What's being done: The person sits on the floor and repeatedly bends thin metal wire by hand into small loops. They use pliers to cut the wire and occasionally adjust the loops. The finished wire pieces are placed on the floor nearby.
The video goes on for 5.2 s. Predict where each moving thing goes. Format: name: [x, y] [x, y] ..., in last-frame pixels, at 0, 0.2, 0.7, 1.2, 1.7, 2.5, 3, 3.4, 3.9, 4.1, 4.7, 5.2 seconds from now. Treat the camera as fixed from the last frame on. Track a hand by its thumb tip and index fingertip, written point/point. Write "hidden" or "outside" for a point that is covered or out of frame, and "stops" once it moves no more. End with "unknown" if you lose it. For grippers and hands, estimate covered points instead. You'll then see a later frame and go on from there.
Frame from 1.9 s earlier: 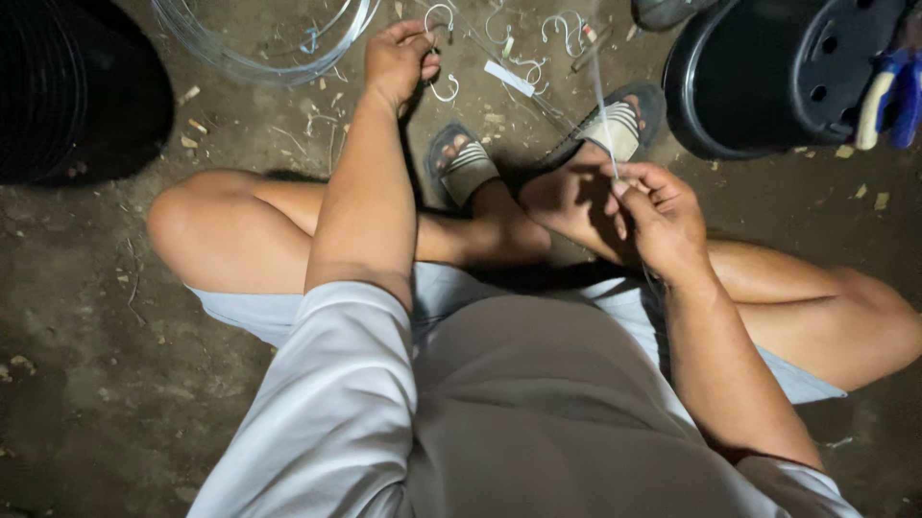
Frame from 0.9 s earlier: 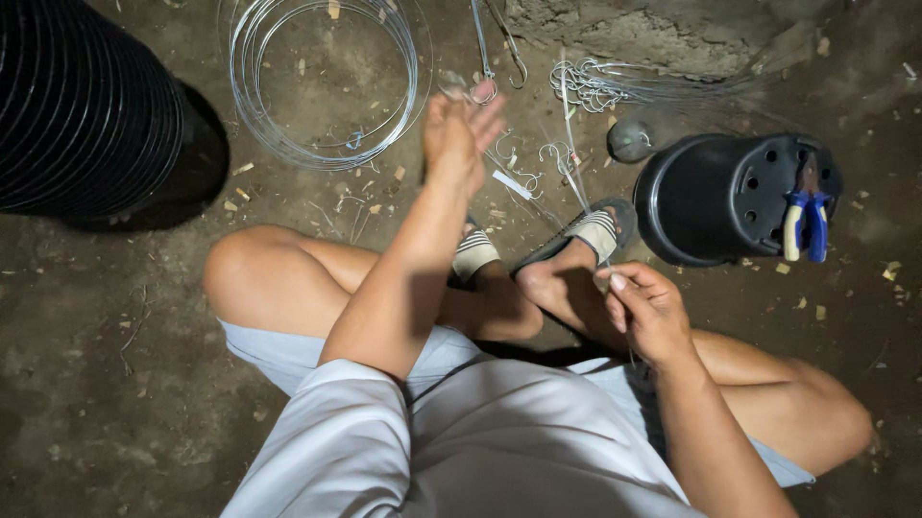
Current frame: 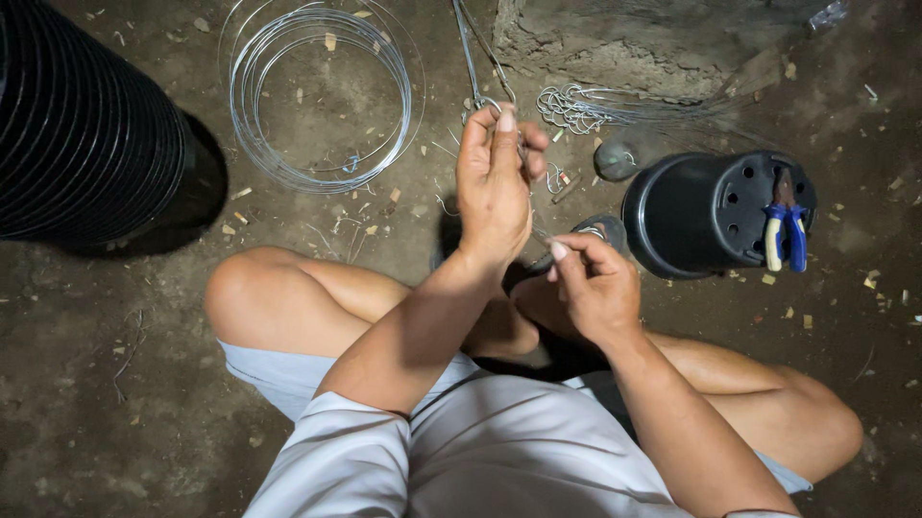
small metal hook: [491, 109] [496, 108] [495, 103] [504, 110] [507, 115] [585, 181] [603, 201] [589, 200] [582, 197] [584, 191] [573, 186] [566, 176]
long thin folded wire: [549, 242] [573, 229] [579, 232] [582, 229] [581, 233] [606, 181] [616, 204] [629, 206] [724, 209] [733, 210] [729, 217] [726, 229]
left hand: [506, 118]/[515, 110] [503, 114]/[514, 107] [489, 103]/[498, 99] [505, 113]/[511, 112] [509, 117]/[513, 117] [596, 202]/[601, 192] [604, 220]/[600, 206] [590, 212]/[593, 207] [583, 204]/[586, 201] [585, 202]/[588, 199] [574, 198]/[576, 188] [570, 189]/[569, 175]
right hand: [559, 252]/[551, 244] [579, 244]/[566, 244] [588, 260]/[576, 260] [593, 255]/[580, 255] [590, 256]/[578, 255] [611, 199]/[602, 179] [618, 201]/[604, 198] [756, 175]/[739, 181] [883, 226]/[858, 221] [879, 232]/[857, 227] [872, 244]/[851, 239] [832, 265]/[796, 268]

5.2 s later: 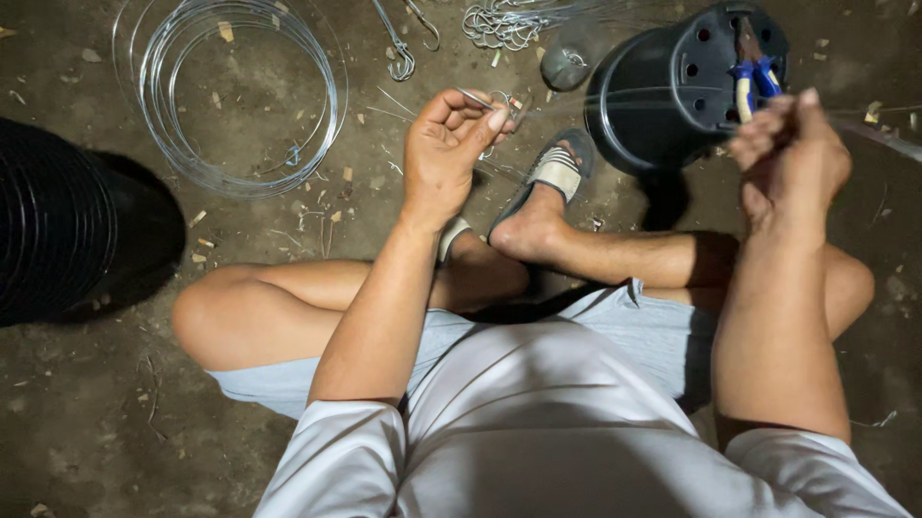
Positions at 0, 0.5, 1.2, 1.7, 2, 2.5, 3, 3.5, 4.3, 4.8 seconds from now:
blue and cream handled pliers: [753, 72] [753, 72] [753, 72] [753, 72] [753, 72] [753, 72] [753, 72] [753, 72] [753, 72] [773, 129]
small metal hook: [484, 104] [490, 110] [489, 141] [523, 217] [517, 182] [518, 254] [510, 237] [523, 237] [530, 241] [549, 179]
long thin folded wire: [677, 98] [634, 116] [540, 154] [595, 215] [574, 208] [745, 233] [727, 218] [724, 209] [724, 190] [622, 113]
left hand: [493, 116]/[488, 101] [504, 130]/[499, 115] [518, 162]/[515, 143] [567, 230]/[571, 205] [558, 212]/[540, 184] [518, 267]/[516, 251] [528, 252]/[535, 260] [542, 246]/[534, 238] [533, 253]/[542, 253] [559, 180]/[563, 192]
right hand: [810, 94]/[772, 112] [538, 152]/[537, 97] [536, 151]/[540, 138] [593, 221]/[604, 180] [569, 246]/[589, 195] [561, 266]/[565, 258] [574, 257]/[563, 241] [582, 232]/[579, 224] [593, 238]/[589, 230] [673, 131]/[694, 102]

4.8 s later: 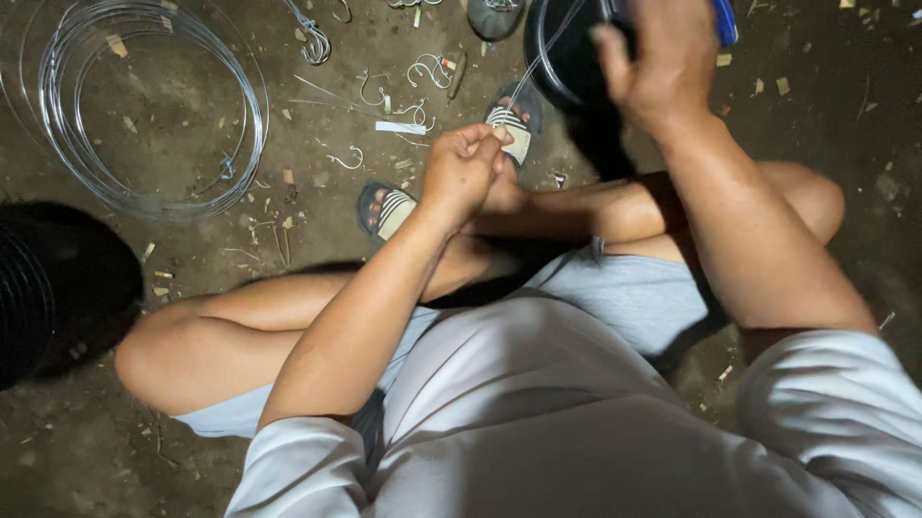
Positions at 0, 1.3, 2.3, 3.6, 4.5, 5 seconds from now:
blue and cream handled pliers: [723, 20] [537, 167] [537, 164] [610, 88] outside outside
small metal hook: [493, 134] [486, 149] [486, 152] [483, 145] [458, 188] hidden
long thin folded wire: [555, 40] [550, 51] [549, 54] [526, 61] [483, 56] [594, 52]
left hand: [503, 133]/[512, 145] [496, 150]/[505, 164] [497, 158]/[509, 167] [494, 151]/[505, 159] [472, 221]/[470, 205] [474, 219]/[486, 227]
right hand: [615, 48]/[630, 8] [544, 196]/[540, 190] [539, 191]/[535, 181] [601, 119]/[618, 113] [559, 110]/[553, 90] [497, 175]/[491, 188]

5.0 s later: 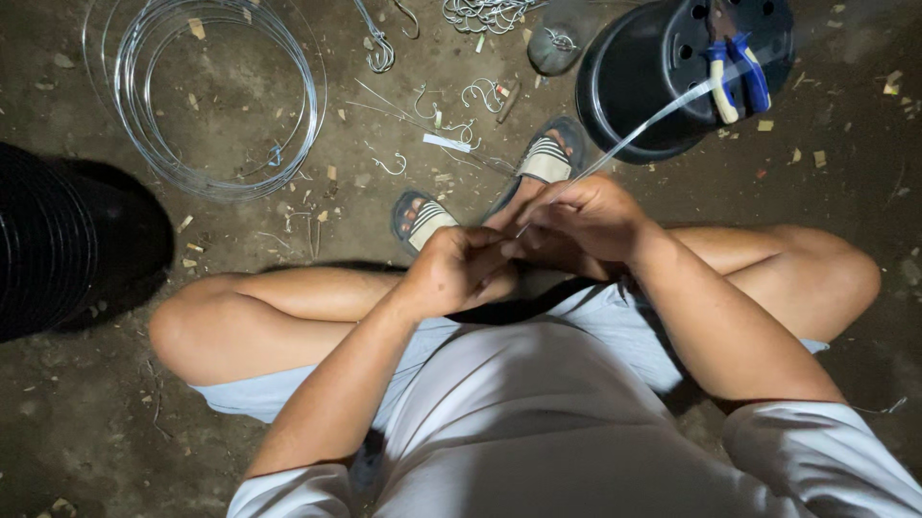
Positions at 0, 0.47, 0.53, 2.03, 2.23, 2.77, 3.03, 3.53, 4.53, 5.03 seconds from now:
long thin folded wire: [655, 119] [700, 131] [711, 119] hidden hidden hidden hidden hidden outside outside
small metal hook: [390, 165] [390, 165] [390, 165] [390, 165] [390, 165] [404, 147] [403, 146] [406, 149] [363, 42] [367, 48]
long thin folded wire: hidden hidden hidden hidden hidden hidden hidden [466, 129] [495, 145] [482, 182]
left hand: [509, 254]/[519, 263] [499, 220]/[510, 221] [499, 207]/[518, 205] unknown
right hand: [538, 215]/[529, 226] [670, 142]/[646, 162] [684, 123]/[660, 144] [583, 118]/[579, 99] [579, 133]/[575, 111] [568, 129]/[573, 118] [546, 141]/[545, 122] [524, 143]/[515, 139] [562, 202]/[560, 201] [547, 221]/[545, 225]

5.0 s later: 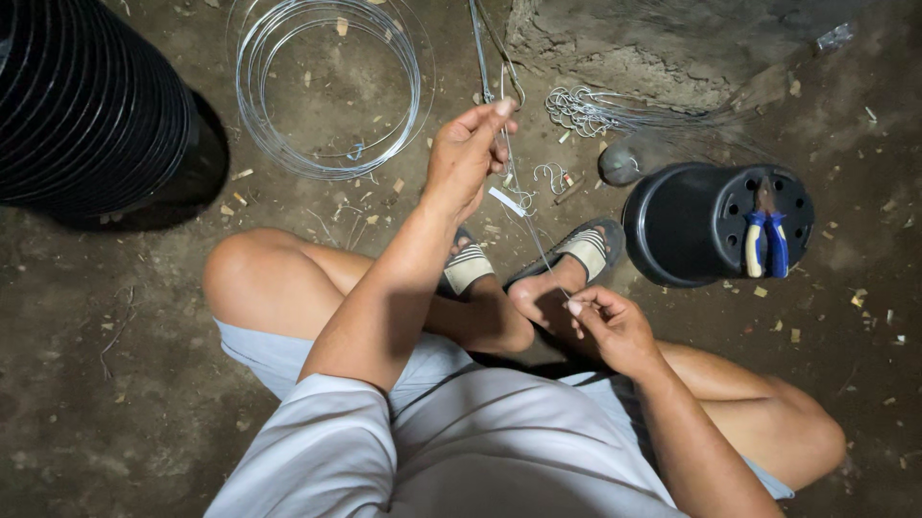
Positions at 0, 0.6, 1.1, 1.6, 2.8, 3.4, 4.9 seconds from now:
small metal hook: [500, 112] [524, 129] [514, 133] [516, 137] [580, 201] [590, 215] [517, 264]
long thin folded wire: [542, 252] [579, 214] [590, 238] [582, 239] [602, 182] [602, 204] [653, 223]
left hand: [501, 109]/[515, 110] [517, 133]/[524, 119] [483, 112]/[488, 79] [485, 116]/[492, 79] [564, 201]/[577, 149] [577, 238]/[601, 190] [541, 275]/[543, 258]
right hand: [574, 307]/[570, 310] [585, 226]/[581, 228] [589, 266]/[585, 272] [583, 264]/[579, 269] [595, 183]/[577, 184] [617, 180]/[601, 181] unknown

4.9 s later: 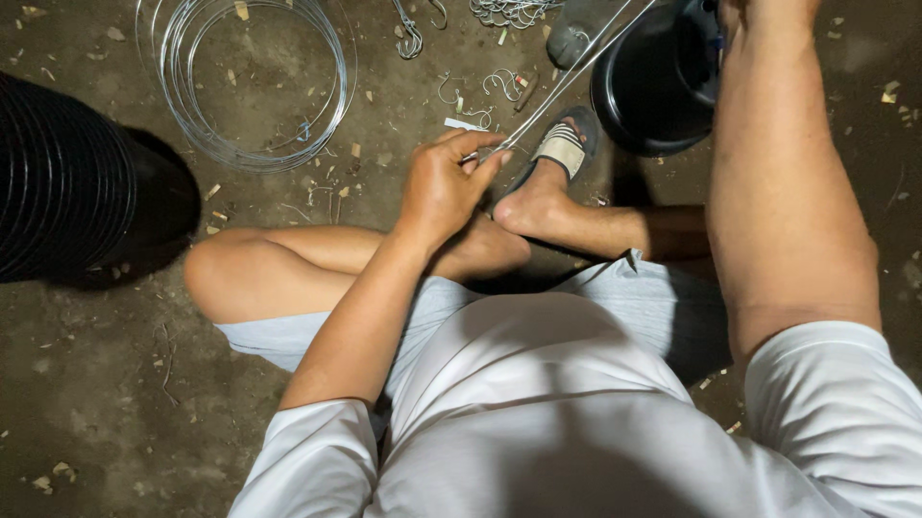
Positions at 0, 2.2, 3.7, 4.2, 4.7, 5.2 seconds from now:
small metal hook: [478, 155] [492, 189] [515, 176] [510, 175] [481, 166] [414, 119]
long thin folded wire: [598, 50] [707, 56] [710, 129] [714, 109] [734, 97] [654, 92]
left hand: [504, 156]/[501, 138] [508, 189]/[510, 183] [517, 190]/[513, 176] [522, 192]/[520, 173] [499, 168]/[496, 171] [453, 133]/[444, 142]

